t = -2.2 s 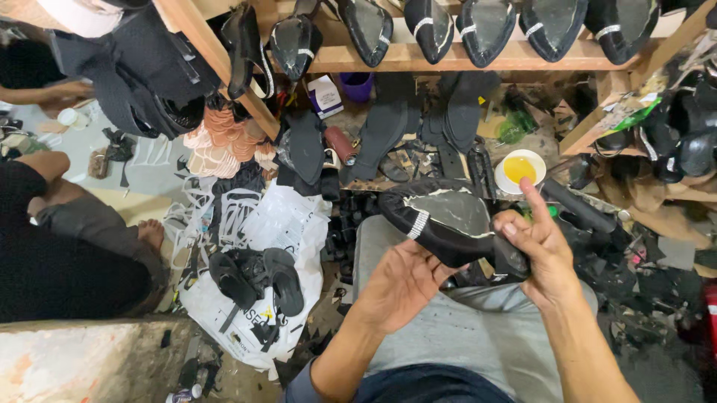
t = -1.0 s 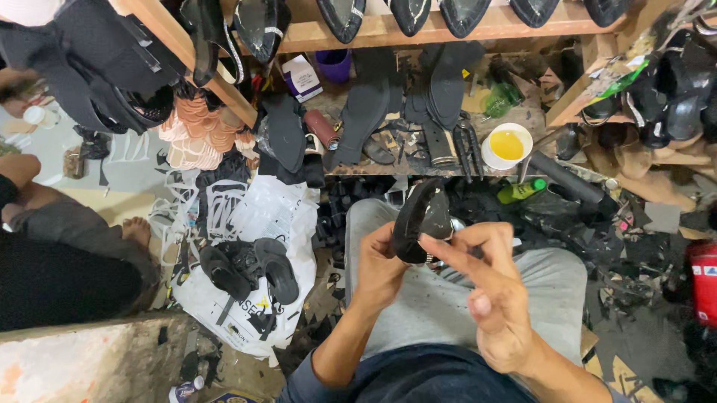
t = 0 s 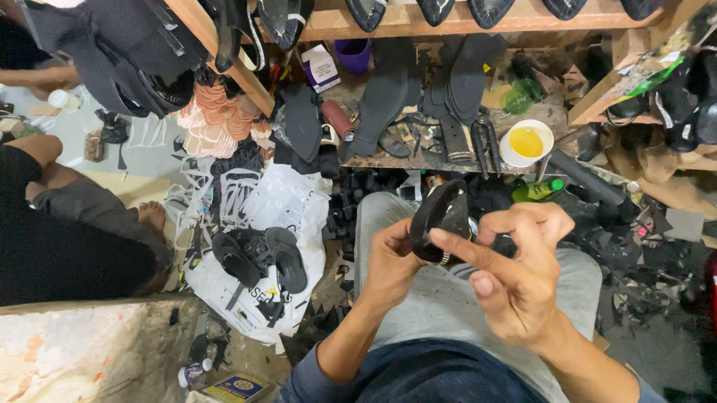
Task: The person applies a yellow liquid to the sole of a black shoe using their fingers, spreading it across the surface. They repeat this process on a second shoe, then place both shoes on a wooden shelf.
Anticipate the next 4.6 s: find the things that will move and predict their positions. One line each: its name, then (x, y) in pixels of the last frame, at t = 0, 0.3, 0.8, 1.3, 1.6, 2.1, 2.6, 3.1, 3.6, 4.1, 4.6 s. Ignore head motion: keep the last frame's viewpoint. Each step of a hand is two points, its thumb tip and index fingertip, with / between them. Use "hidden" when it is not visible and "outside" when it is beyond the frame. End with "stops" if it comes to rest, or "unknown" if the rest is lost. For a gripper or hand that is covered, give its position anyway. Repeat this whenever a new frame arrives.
black pointed shoe with rhinestone strap: (440, 222) (441, 223) (443, 224) (445, 239) (446, 248) (442, 253) (443, 252) (436, 222) (386, 223) (390, 254) (422, 239)
left hand: (439, 247)/(435, 239) (439, 249)/(435, 240) (438, 251)/(437, 241) (426, 256)/(434, 250) (425, 259)/(434, 256) (419, 253)/(432, 262) (420, 252)/(428, 262) (433, 249)/(429, 224) (388, 267)/(372, 237) (339, 247)/(378, 232) (385, 235)/(392, 248)
right hand: (469, 276)/(443, 233) (473, 270)/(444, 230) (462, 278)/(439, 237) (458, 261)/(444, 218) (453, 258)/(441, 218) (446, 246)/(440, 213) (450, 242)/(444, 212) (552, 186)/(524, 169) (524, 152)/(529, 133) (504, 154)/(527, 143) (519, 217)/(497, 176)

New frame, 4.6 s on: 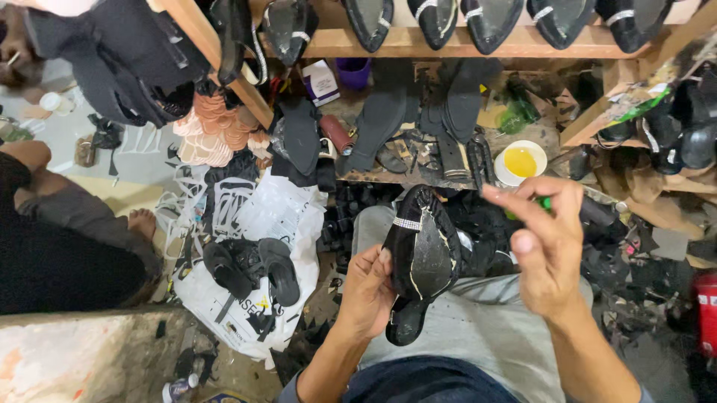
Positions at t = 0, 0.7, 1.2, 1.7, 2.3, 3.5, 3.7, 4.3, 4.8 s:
black pointed shoe with rhinestone strap: (421, 257) (433, 267) (431, 269) (431, 273) (430, 278) (385, 248) (386, 272) (418, 276) (424, 284)
left hand: (384, 253)/(390, 266) (402, 265)/(408, 274) (401, 263)/(406, 274) (401, 262)/(412, 272) (401, 260)/(415, 266) (393, 279)/(381, 284) (370, 260)/(375, 281) (389, 267)/(398, 275) (397, 274)/(407, 278)
right hand: (522, 241)/(498, 199) (455, 261)/(455, 205) (457, 261)/(450, 214) (449, 278)/(444, 232) (444, 280)/(439, 238) (501, 167)/(517, 162) (513, 162)/(524, 160) (455, 307)/(423, 237) (444, 288)/(432, 220)

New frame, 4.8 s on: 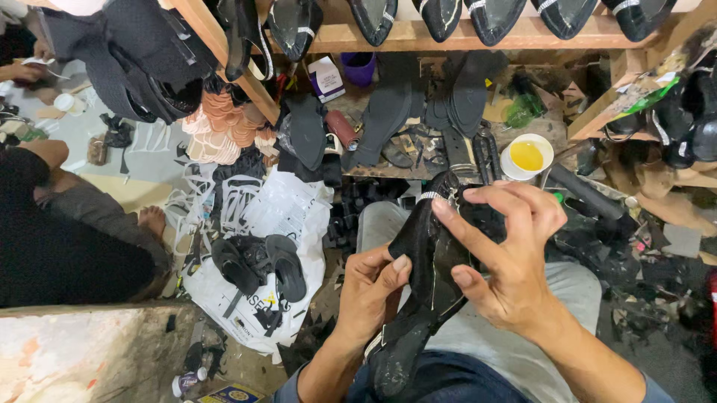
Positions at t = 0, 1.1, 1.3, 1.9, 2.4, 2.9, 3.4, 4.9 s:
black pointed shoe with rhinestone strap: (431, 272) (428, 279) (430, 280) (428, 279) (425, 272) (431, 268) (435, 263) (434, 243)
left hand: (404, 262)/(415, 266) (398, 253)/(409, 267) (400, 252)/(410, 265) (401, 246)/(412, 255) (399, 236)/(403, 257) (406, 254)/(418, 258) (408, 256)/(420, 255) (408, 253)/(424, 227)
right hand: (452, 270)/(439, 205) (441, 300)/(432, 239) (449, 296)/(433, 235) (445, 299)/(431, 248) (440, 303)/(430, 269) (457, 282)/(441, 235) (476, 237)/(457, 212) (455, 281)/(469, 228)

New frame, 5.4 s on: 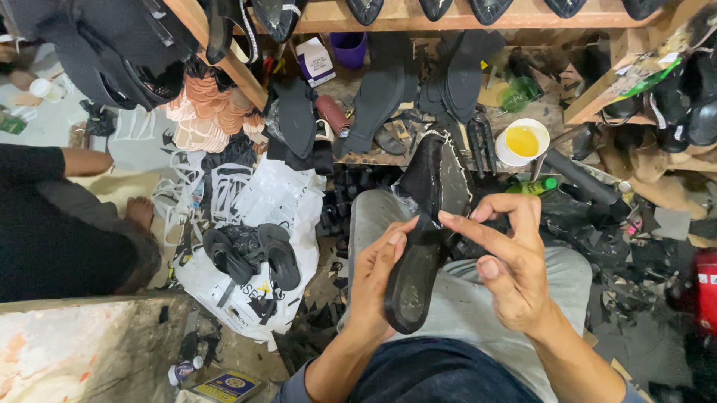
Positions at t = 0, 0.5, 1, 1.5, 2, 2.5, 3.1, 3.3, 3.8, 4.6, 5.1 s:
black pointed shoe with rhinestone strap: (427, 224) (429, 225) (428, 220) (426, 220) (425, 217) (418, 210) (416, 210) (418, 211) (416, 210) (388, 220) (403, 200)
left hand: (396, 236)/(421, 222) (401, 234)/(428, 224) (398, 234)/(424, 221) (396, 237)/(423, 221) (393, 233)/(421, 219) (392, 232)/(415, 215) (391, 235)/(414, 215) (392, 233)/(413, 214) (395, 235)/(413, 213) (357, 236)/(380, 209) (377, 212)/(397, 192)
right hand: (480, 266)/(452, 215) (448, 254)/(439, 215) (440, 267)/(434, 230) (434, 276)/(429, 244) (435, 268)/(429, 239) (428, 266)/(422, 235) (437, 277)/(429, 231) (429, 268)/(422, 235) (433, 267)/(426, 228) (505, 151)/(524, 132) (485, 216)/(464, 205)

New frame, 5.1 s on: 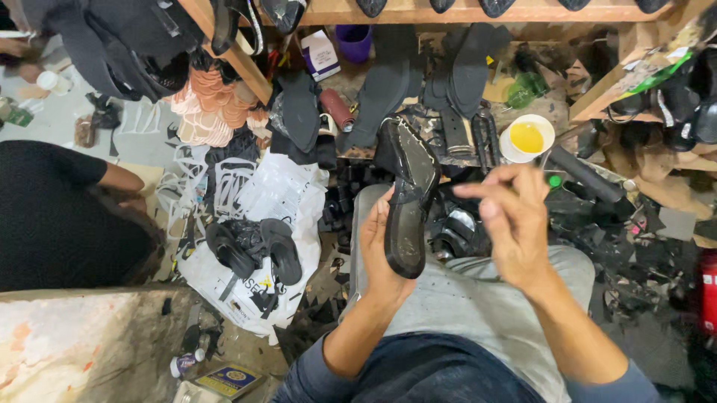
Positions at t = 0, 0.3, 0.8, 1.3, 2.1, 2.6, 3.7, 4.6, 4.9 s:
black pointed shoe with rhinestone strap: (407, 193) (430, 190) (437, 193) (442, 195) (460, 214) (458, 226) (374, 206) (415, 248) (429, 251)
left hand: (381, 204)/(400, 185) (399, 203)/(425, 185) (403, 203)/(431, 187) (409, 202)/(436, 186) (428, 210)/(455, 207) (425, 213)/(446, 218) (311, 178)/(335, 169) (375, 198)/(410, 186) (392, 197)/(427, 184)
right hand: (490, 209)/(469, 198) (443, 277)/(431, 211) (443, 270)/(434, 215) (443, 307)/(421, 253) (428, 302)/(414, 264) (431, 303)/(414, 268) (466, 249)/(480, 169) (494, 183)/(487, 155) (474, 213)/(451, 158)

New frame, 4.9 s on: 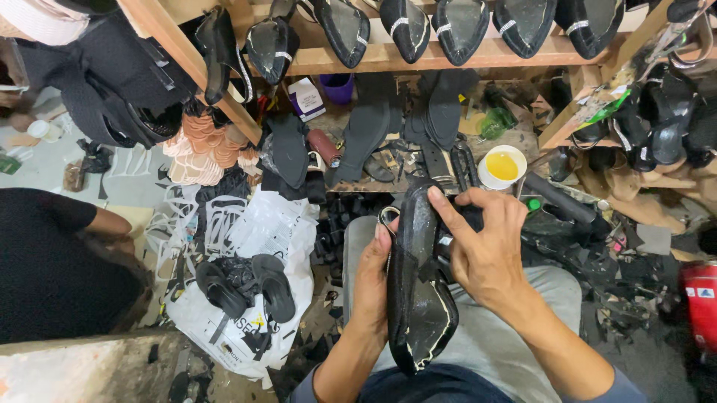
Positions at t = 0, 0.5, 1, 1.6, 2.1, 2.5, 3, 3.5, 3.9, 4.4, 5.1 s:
black pointed shoe with rhinestone strap: (419, 280) (413, 278) (403, 274) (405, 278) (384, 265) (378, 255) (389, 247) (403, 267) (386, 256) (341, 255) (325, 260)
left hand: (380, 229)/(413, 215) (380, 229)/(411, 218) (367, 226)/(405, 213) (371, 221)/(403, 212) (352, 217)/(376, 207) (355, 218)/(365, 204) (361, 203)/(374, 191) (377, 217)/(403, 220) (338, 218)/(356, 209) (295, 259)/(311, 249) (290, 267)/(294, 252)
right hand: (458, 240)/(432, 191) (460, 227)/(419, 197) (457, 245)/(404, 239) (461, 227)/(411, 210) (475, 217)/(444, 202) (516, 181)/(505, 169) (480, 229)/(445, 219) (416, 285)/(400, 251) (490, 268)/(476, 235) (554, 299)/(580, 273) (578, 250)/(620, 238)

